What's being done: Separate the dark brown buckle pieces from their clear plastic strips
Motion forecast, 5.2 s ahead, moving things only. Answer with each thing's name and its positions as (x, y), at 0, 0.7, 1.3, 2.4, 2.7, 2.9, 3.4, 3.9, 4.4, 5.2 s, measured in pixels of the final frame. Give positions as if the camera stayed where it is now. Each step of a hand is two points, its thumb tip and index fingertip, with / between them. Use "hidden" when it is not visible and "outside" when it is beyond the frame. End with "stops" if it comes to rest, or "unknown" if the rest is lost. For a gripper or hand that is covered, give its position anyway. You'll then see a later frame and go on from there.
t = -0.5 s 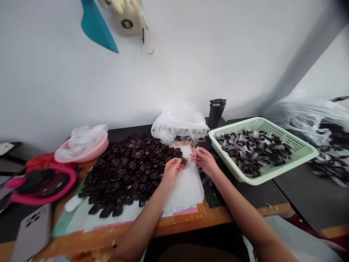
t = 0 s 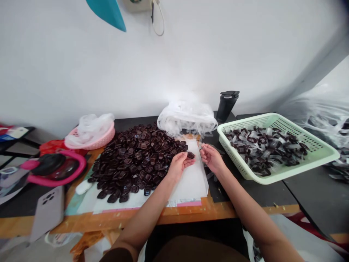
clear plastic strip: (200, 146) (195, 153) (193, 155) stops
right hand: (204, 147)/(203, 148) (196, 153)/(196, 158) (194, 157)/(195, 162) (194, 157)/(195, 160) (194, 158)/(194, 161) (194, 159)/(195, 162) (194, 159)/(195, 161) (194, 158)/(194, 151) (193, 160)/(191, 156) (194, 157)/(193, 159)

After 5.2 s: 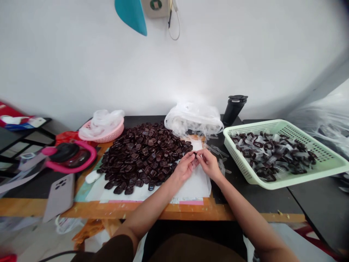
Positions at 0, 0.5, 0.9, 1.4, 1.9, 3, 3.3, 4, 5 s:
left hand: (195, 155)/(194, 152) (201, 161)/(201, 158) (199, 159)/(197, 155) (200, 160)/(198, 156) (199, 159)/(197, 156) (193, 153)/(194, 156) (189, 150)/(192, 155) (197, 154)/(194, 163) (194, 163)/(197, 161)
right hand: (199, 157)/(198, 158) (206, 151)/(206, 153) (204, 153)/(203, 156) (201, 157)/(202, 160) (201, 155)/(201, 159) (196, 160)/(195, 158) (197, 161)/(198, 161) (197, 162)/(204, 169) (211, 162)/(212, 162)

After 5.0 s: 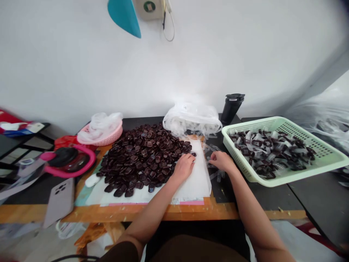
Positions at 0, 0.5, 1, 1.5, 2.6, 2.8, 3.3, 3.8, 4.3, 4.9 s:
clear plastic strip: hidden (205, 158) (204, 158) (198, 153) (197, 154) (198, 154) (198, 155) (196, 155) (200, 153) (199, 154)
left hand: (193, 163)/(197, 161) (190, 161)/(195, 155) (193, 162)/(193, 163) (193, 155)/(195, 153) (195, 156)/(192, 151) (196, 156)/(193, 152) (195, 156)/(195, 155) (194, 157)/(195, 156) (199, 159)/(200, 155) (197, 157)/(197, 154)
right hand: (210, 161)/(212, 161) (205, 160)/(206, 159) (206, 162)/(205, 160) (202, 155)/(199, 154) (198, 157)/(197, 158) (199, 157)/(198, 158) (199, 155)/(198, 156) (197, 158)/(196, 157) (201, 153)/(201, 155) (201, 153)/(201, 155)

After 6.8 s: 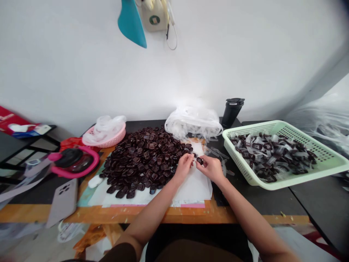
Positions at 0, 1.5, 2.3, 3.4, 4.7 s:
dark brown buckle: (200, 161) (220, 148) hidden hidden hidden
clear plastic strip: (195, 156) (217, 150) hidden hidden hidden
left hand: (194, 155)/(195, 162) (190, 154)/(191, 159) (187, 160)/(192, 155) (191, 158)/(193, 154) (193, 156)/(194, 153)
right hand: (197, 162)/(198, 161) (218, 153)/(212, 146) (203, 164)/(199, 162) (200, 160)/(198, 157) (201, 158)/(201, 157)

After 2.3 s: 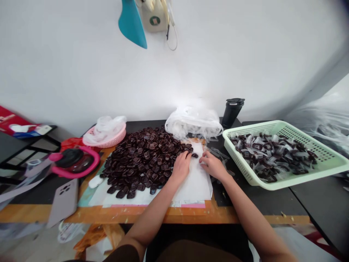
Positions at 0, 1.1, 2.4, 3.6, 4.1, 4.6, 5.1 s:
dark brown buckle: hidden (188, 157) (195, 156) (197, 152) (198, 154) (198, 155) (197, 157)
left hand: (187, 160)/(192, 155) (191, 159)/(193, 155) (193, 156)/(194, 154) (197, 153)/(195, 149) (199, 159)/(196, 153) (197, 159)/(197, 154) (199, 161)/(197, 156)
right hand: (203, 164)/(199, 163) (200, 161)/(198, 158) (201, 158)/(201, 158) (199, 153)/(200, 151) (200, 158)/(200, 160) (201, 159)/(200, 163) (201, 161)/(202, 165)

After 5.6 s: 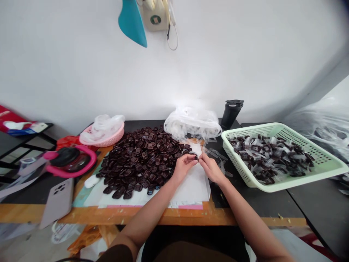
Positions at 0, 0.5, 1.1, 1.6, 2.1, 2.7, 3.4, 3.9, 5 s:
dark brown buckle: (196, 157) (195, 157) (195, 155) (195, 156) (196, 157) (196, 160) (193, 160) (194, 156) (200, 164)
left hand: (198, 162)/(196, 157) (197, 161)/(194, 158) (196, 160)/(195, 157) (193, 159)/(193, 156) (195, 159)/(196, 157) (194, 161)/(197, 161) (193, 164)/(195, 163) (194, 157)/(192, 156) (198, 161)/(197, 164)
right hand: (200, 160)/(199, 164) (198, 159)/(199, 163) (198, 161)/(198, 151) (198, 161)/(195, 153) (199, 161)/(197, 150) (199, 163)/(193, 155) (195, 163)/(193, 163) (196, 161)/(197, 162) (203, 156)/(203, 157)

